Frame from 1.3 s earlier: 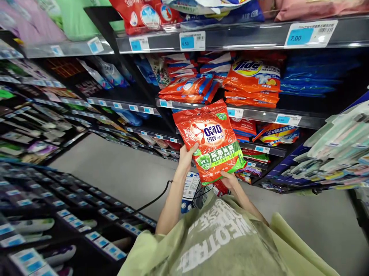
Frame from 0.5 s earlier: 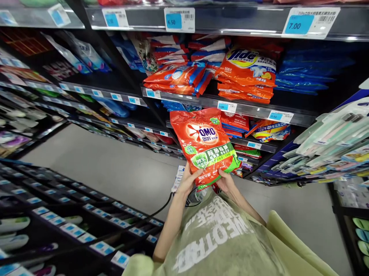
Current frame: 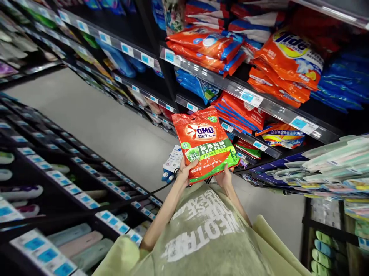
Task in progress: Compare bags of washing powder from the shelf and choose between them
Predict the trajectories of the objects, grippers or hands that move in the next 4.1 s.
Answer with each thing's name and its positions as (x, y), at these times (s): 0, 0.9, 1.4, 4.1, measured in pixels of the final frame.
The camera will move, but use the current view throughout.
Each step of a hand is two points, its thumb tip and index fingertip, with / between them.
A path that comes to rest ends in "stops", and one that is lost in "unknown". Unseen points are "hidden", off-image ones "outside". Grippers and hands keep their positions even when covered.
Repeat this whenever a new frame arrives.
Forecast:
red OMO washing powder bag: (204, 143) (186, 142) (191, 135) (179, 138)
left hand: (198, 161)/(193, 153) (186, 166)/(181, 164) (186, 165)/(179, 151) unknown
right hand: (224, 164)/(217, 157) (200, 174)/(203, 159) (213, 155)/(209, 153) (209, 156)/(207, 150)

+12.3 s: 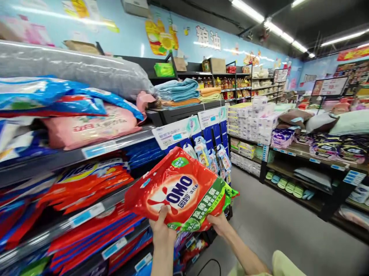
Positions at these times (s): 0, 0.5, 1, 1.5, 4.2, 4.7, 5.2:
red OMO washing powder bag: (182, 193) (200, 193) (205, 205) (200, 212) (144, 267) (147, 264) (183, 204)
left hand: (163, 203)/(155, 199) (184, 179)/(178, 179) (188, 188)/(183, 189) (187, 201)/(176, 193) unknown
right hand: (207, 219)/(206, 202) (218, 223)/(214, 207) (217, 222)/(215, 214) (217, 219)/(215, 217) outside outside (209, 215)/(208, 207)

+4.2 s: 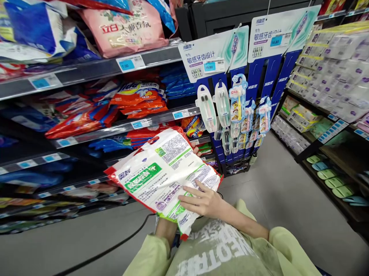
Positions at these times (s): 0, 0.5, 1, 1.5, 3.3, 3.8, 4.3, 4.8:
red OMO washing powder bag: (164, 175) (167, 174) (201, 148) (209, 148) (194, 150) hidden hidden hidden
right hand: (187, 206)/(182, 204) (190, 200)/(183, 200) (222, 168)/(225, 161) (226, 166)/(230, 160) (195, 148)/(199, 148) (201, 137)/(200, 138) (202, 149)/(204, 148) (225, 178)/(226, 178)

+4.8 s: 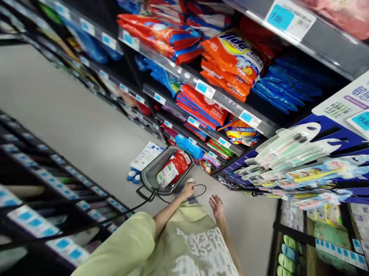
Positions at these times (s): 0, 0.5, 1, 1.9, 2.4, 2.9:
left hand: (192, 188)/(196, 183) (186, 189)/(185, 188) (159, 181)/(159, 182) (156, 183)/(157, 182) (163, 184)/(165, 183) (161, 174)/(161, 174)
right hand: (216, 196)/(216, 196) (207, 204)/(208, 203) (187, 193)/(191, 191) (173, 170)/(176, 169) (176, 171)/(177, 171) unknown

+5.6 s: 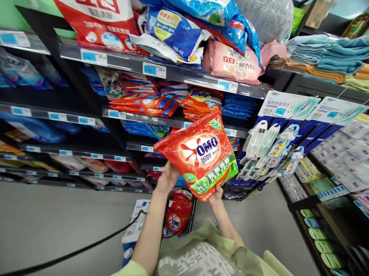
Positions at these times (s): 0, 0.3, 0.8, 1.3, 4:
red OMO washing powder bag: (202, 156) (190, 155) (165, 162) (162, 168) (154, 178)
left hand: (173, 158)/(180, 148) (175, 158)/(169, 148) (149, 173)/(143, 162) (144, 177)/(139, 167) (120, 195)/(120, 185)
right hand: (212, 181)/(208, 174) (198, 192)/(198, 179) (182, 193)/(184, 185) (185, 195)/(183, 190) (184, 197)/(187, 187)

